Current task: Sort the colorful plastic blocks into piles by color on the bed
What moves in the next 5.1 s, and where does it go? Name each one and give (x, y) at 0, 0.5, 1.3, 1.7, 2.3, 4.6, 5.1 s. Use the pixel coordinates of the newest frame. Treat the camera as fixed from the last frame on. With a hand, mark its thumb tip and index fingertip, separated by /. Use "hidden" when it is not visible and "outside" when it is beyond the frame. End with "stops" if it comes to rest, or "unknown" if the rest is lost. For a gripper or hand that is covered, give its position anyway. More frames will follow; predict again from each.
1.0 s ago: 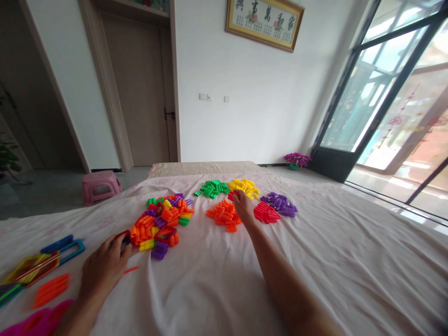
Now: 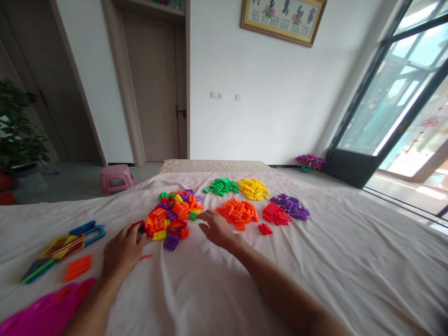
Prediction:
purple plastic block: (171, 242) (171, 242) (171, 242) (171, 242) (180, 231) (301, 206) hidden
red plastic block: (176, 227) (176, 227) (176, 227) (176, 227) (182, 240) hidden hidden
left hand: (142, 233)/(141, 224) (143, 232)/(141, 224) (144, 233)/(142, 224) (138, 233)/(139, 226) (180, 246)/(180, 238) unknown
right hand: (201, 225)/(194, 219) (197, 226)/(195, 224) (202, 226)/(192, 218) (187, 238)/(183, 236) (183, 243)/(184, 241) (289, 198)/(291, 198) (276, 203)/(275, 202)

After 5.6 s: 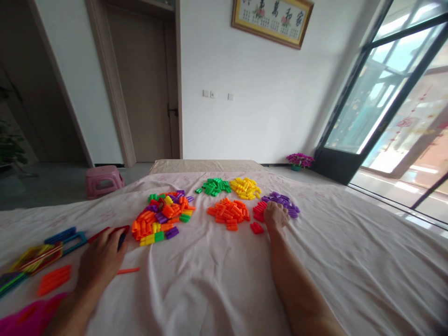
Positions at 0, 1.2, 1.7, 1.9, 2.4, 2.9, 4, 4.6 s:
purple plastic block: (171, 233) (175, 237) (250, 191) (275, 193) hidden hidden hidden hidden
right hand: (270, 202)/(268, 204) (174, 243)/(173, 238) (247, 190)/(249, 188) (272, 196)/(276, 192) (219, 204)/(212, 201) (183, 223)/(184, 217) (180, 225)/(172, 222) (160, 247)/(158, 239)

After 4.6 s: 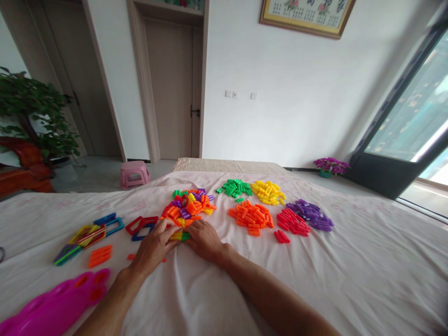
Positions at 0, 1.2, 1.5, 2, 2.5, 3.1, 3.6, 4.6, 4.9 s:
orange plastic block: hidden hidden hidden (198, 224) (226, 205) hidden hidden hidden hidden
orange plastic block: hidden hidden hidden hidden hidden (188, 227) (186, 229) (192, 224) (226, 203)
left hand: (176, 237)/(181, 230) (163, 228)/(164, 220) (166, 228)/(170, 224) (161, 227)/(166, 223) (161, 227)/(167, 223) (162, 227)/(167, 222) (176, 233)/(179, 227) (177, 227)/(177, 221) (156, 220)/(161, 215)
right hand: (184, 242)/(182, 234) (201, 227)/(195, 221) (198, 228)/(192, 217) (195, 229)/(193, 223) (225, 201)/(223, 207) (238, 198)/(233, 198) (188, 236)/(189, 233) (199, 220)/(197, 221) (229, 199)/(226, 197)

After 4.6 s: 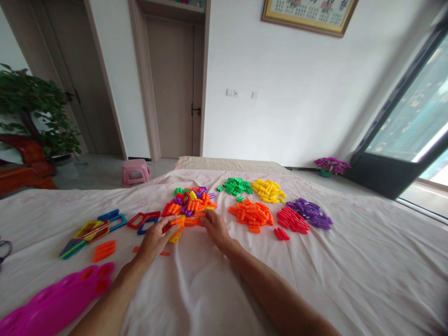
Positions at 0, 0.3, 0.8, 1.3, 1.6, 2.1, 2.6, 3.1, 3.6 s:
orange plastic block: (194, 221) (227, 201) (254, 199) hidden hidden hidden hidden hidden hidden
small yellow plastic block: (210, 208) (210, 208) (210, 208) (210, 208) (210, 208) (213, 211) (215, 214) (265, 186) hidden
left hand: (179, 224)/(179, 218) (159, 217)/(163, 212) (155, 221)/(158, 215) (156, 223)/(158, 218) (157, 223)/(161, 219) stops
right hand: (201, 217)/(198, 218) (230, 197)/(227, 195) (259, 193)/(255, 197) (236, 199)/(230, 196) (212, 219)/(206, 210) (210, 217)/(207, 210) (218, 217)/(211, 211) (263, 191)/(263, 182) (224, 205)/(218, 197)

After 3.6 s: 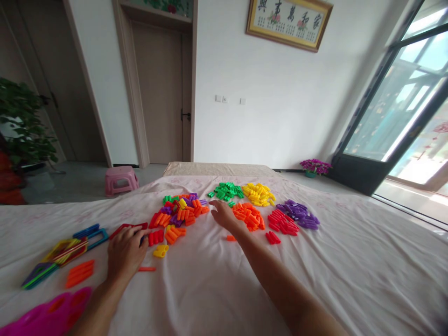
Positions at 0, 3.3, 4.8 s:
heap of mixed-color blocks: (178, 214) (182, 229) (177, 233)
left hand: (145, 236)/(149, 231) (206, 204)/(205, 200) unknown
right hand: (215, 211)/(208, 203) (212, 203)/(208, 201) (202, 209)/(198, 214)

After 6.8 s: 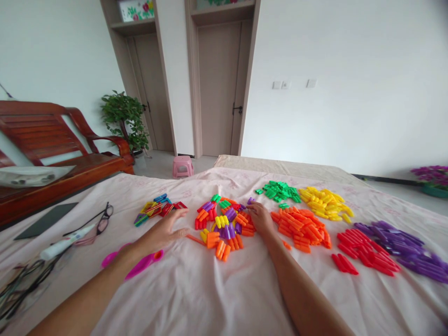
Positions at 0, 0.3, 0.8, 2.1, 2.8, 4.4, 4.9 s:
thin orange stick: (195, 239) (195, 239) (188, 237) (160, 225) stops
orange plastic block: hidden hidden hidden hidden hidden (245, 231) (282, 215)
left hand: (188, 229)/(189, 212) (178, 251)/(183, 229) (182, 239)/(186, 237) (223, 255)/(218, 217) (228, 193)/(229, 196) unknown
right hand: (250, 210)/(245, 207) (250, 210)/(244, 207) (250, 210)/(245, 207) (248, 207)/(245, 202) (243, 208)/(240, 203) (244, 238)/(241, 228) (280, 215)/(281, 207)

